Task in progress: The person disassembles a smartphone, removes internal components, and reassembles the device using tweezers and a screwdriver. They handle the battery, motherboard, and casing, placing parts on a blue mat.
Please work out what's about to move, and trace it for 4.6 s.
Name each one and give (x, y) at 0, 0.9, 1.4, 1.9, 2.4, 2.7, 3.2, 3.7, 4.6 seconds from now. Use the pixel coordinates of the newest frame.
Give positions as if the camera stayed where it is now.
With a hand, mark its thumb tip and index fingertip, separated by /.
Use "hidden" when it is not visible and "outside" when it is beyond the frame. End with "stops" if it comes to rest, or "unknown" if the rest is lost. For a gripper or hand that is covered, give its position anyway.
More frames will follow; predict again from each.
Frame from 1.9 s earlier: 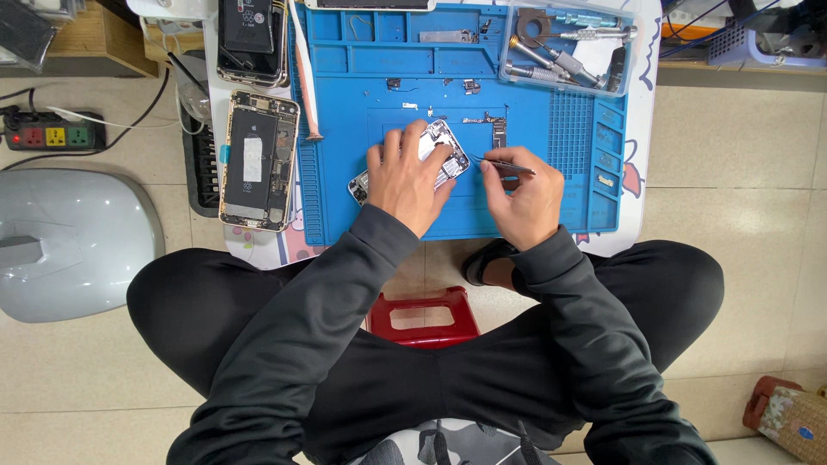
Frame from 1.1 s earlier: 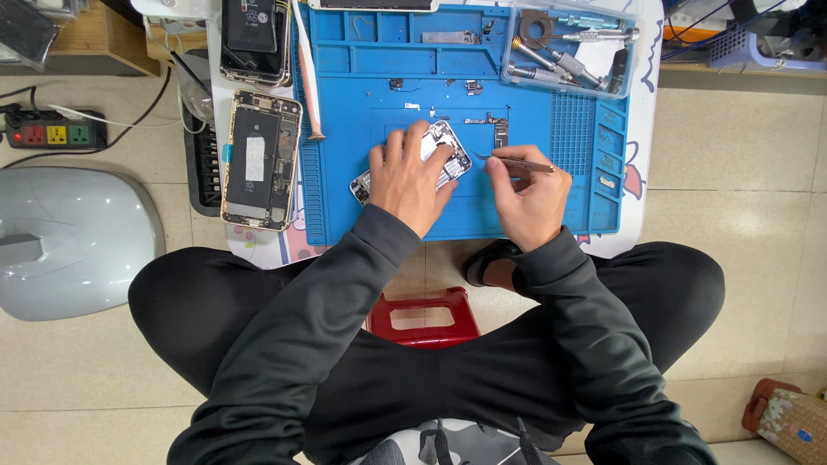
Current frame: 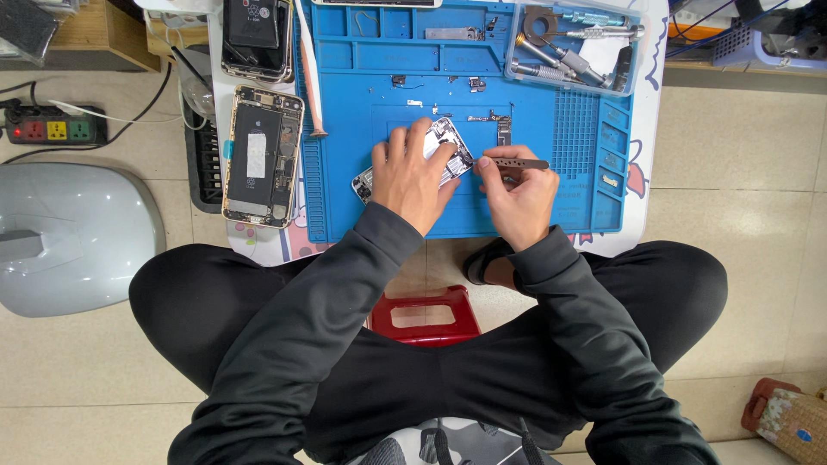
curved metal tweezers: (509, 163) (509, 163) (505, 165) (505, 165) (526, 159) (585, 152) (566, 181) (561, 161) (561, 161)
grey-handled precision screwdriver: (575, 61) (575, 61) (575, 61) (575, 61) (575, 61) (575, 61) (575, 61) (575, 61) (608, 70)
right hand: (486, 158)/(484, 157) (485, 158)/(485, 157) (485, 160)/(483, 160) (485, 161)/(483, 160) (500, 147)/(501, 146) (564, 137)/(557, 128) (560, 186)/(556, 158) (586, 136)/(576, 119) (608, 72)/(615, 64)

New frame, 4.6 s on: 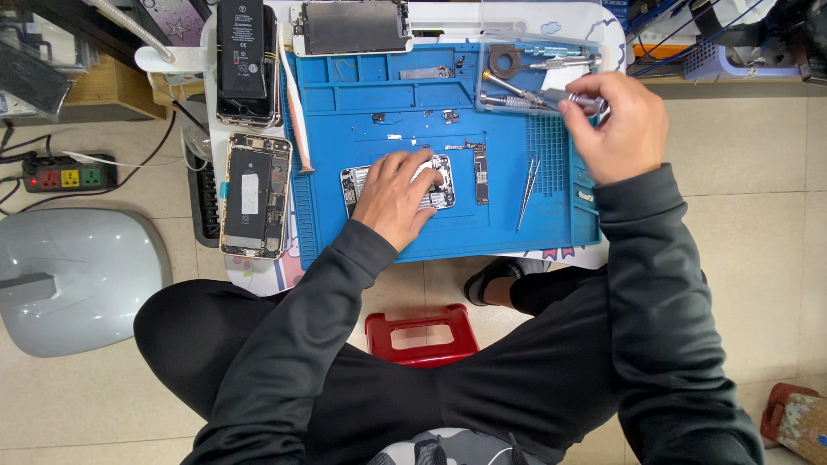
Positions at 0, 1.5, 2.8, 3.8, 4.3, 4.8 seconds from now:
grey-handled precision screwdriver: (563, 99) (471, 178) (459, 187) (442, 188) (437, 184) (436, 179)
right hand: (565, 100)/(571, 93) (459, 185)/(460, 175) (453, 192)/(451, 182) (440, 184)/(436, 185) (443, 180)/(436, 176) (438, 181)/(437, 172)

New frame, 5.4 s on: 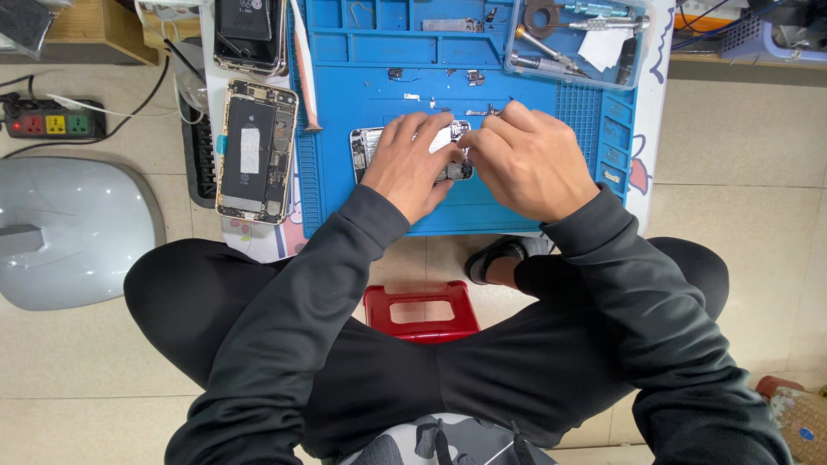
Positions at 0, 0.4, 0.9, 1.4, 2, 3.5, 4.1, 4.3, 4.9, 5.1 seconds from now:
grey-handled precision screwdriver: (468, 149) (482, 142) (502, 133) (519, 155) (503, 157) (505, 152) (510, 146) (520, 142) (505, 147) (503, 148)
right hand: (467, 146)/(469, 142) (480, 143)/(474, 136) (497, 132)/(485, 116) (510, 142)/(499, 148) (485, 153)/(482, 157) (486, 149)/(493, 126) (487, 149)/(501, 143) (497, 145)/(502, 143) (483, 148)/(488, 144) (481, 149)/(486, 145)

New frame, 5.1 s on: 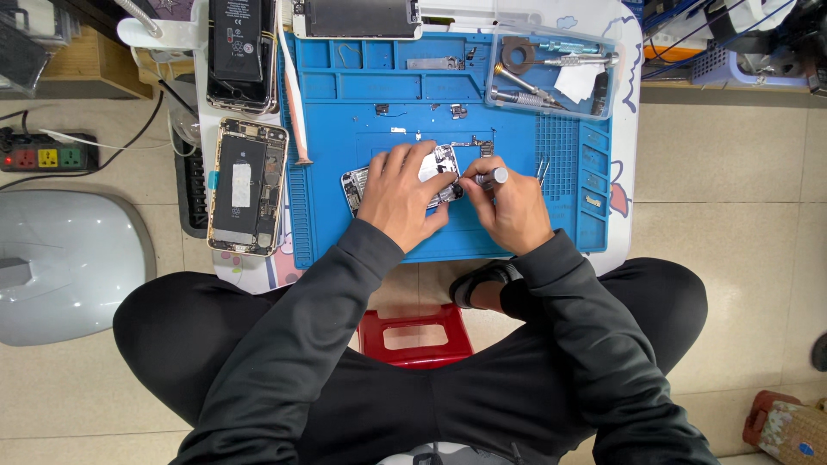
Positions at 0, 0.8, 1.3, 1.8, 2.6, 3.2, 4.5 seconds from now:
grey-handled precision screwdriver: (486, 178) (474, 186) (459, 176) (456, 185) (450, 187) (451, 191) (462, 176)
right hand: (465, 180)/(469, 176) (457, 184)/(460, 180) (453, 181)/(462, 169) (453, 177)/(465, 181) (455, 186)/(452, 181) (459, 184)/(459, 183) (461, 175)/(472, 180)

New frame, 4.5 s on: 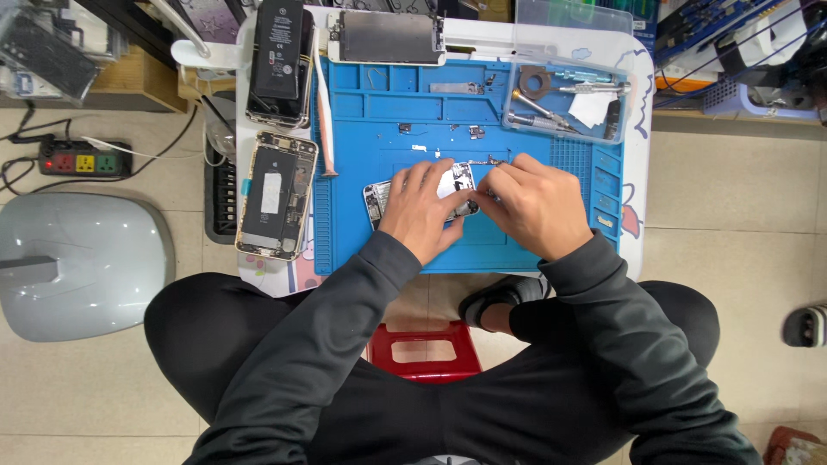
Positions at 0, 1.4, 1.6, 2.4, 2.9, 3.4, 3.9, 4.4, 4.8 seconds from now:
grey-handled precision screwdriver: (482, 191) (487, 192) (483, 191) (477, 193) (478, 193) (511, 186) (623, 105) (576, 114) (573, 114)
left hand: (459, 218)/(466, 195) (459, 217)/(466, 189) (460, 216)/(464, 193) (460, 215)/(463, 197) (460, 215)/(465, 186) (458, 218)/(467, 190) (460, 214)/(470, 193) (461, 219)/(470, 175) (467, 225)/(462, 172)
right hand: (481, 190)/(491, 195) (479, 188)/(488, 185) (479, 191)/(485, 186) (480, 193)/(485, 192) (481, 194)/(485, 193) (504, 177)/(510, 178) (630, 108)/(638, 100) (597, 103)/(595, 96) (502, 214)/(494, 220)

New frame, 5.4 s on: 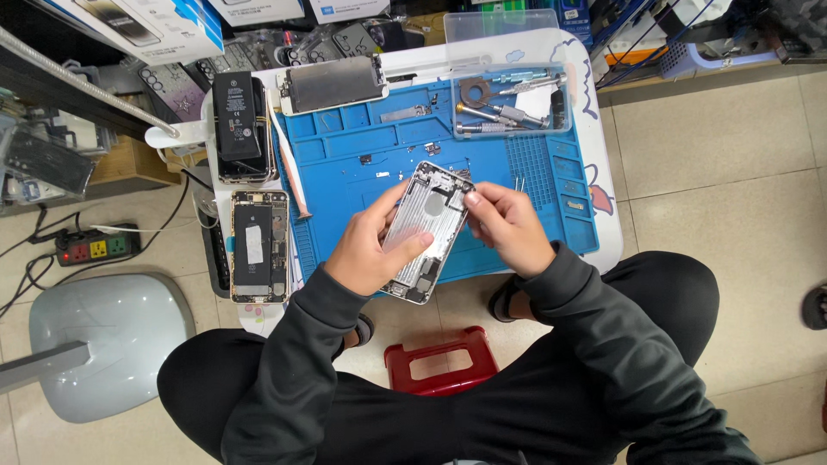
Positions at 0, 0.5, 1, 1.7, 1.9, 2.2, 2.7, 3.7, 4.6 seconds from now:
silver phone back casing: (425, 234) (438, 268) (444, 264) (458, 265) (457, 268) (456, 270) (455, 264) (424, 265) (410, 259)
left hand: (431, 234)/(420, 174) (435, 257)/(448, 186) (432, 238)/(448, 211) (440, 243)/(456, 221) (440, 247)/(457, 224) (438, 248)/(456, 226) (437, 241)/(449, 219) (428, 222)/(424, 240) (401, 211)/(407, 216)
right hand: (471, 197)/(454, 207) (465, 207)/(464, 230) (469, 210)/(464, 222) (477, 213)/(475, 226) (473, 218)/(477, 232) (468, 218)/(477, 235) (473, 214)/(473, 230) (435, 222)/(421, 219) (439, 223)/(426, 212)

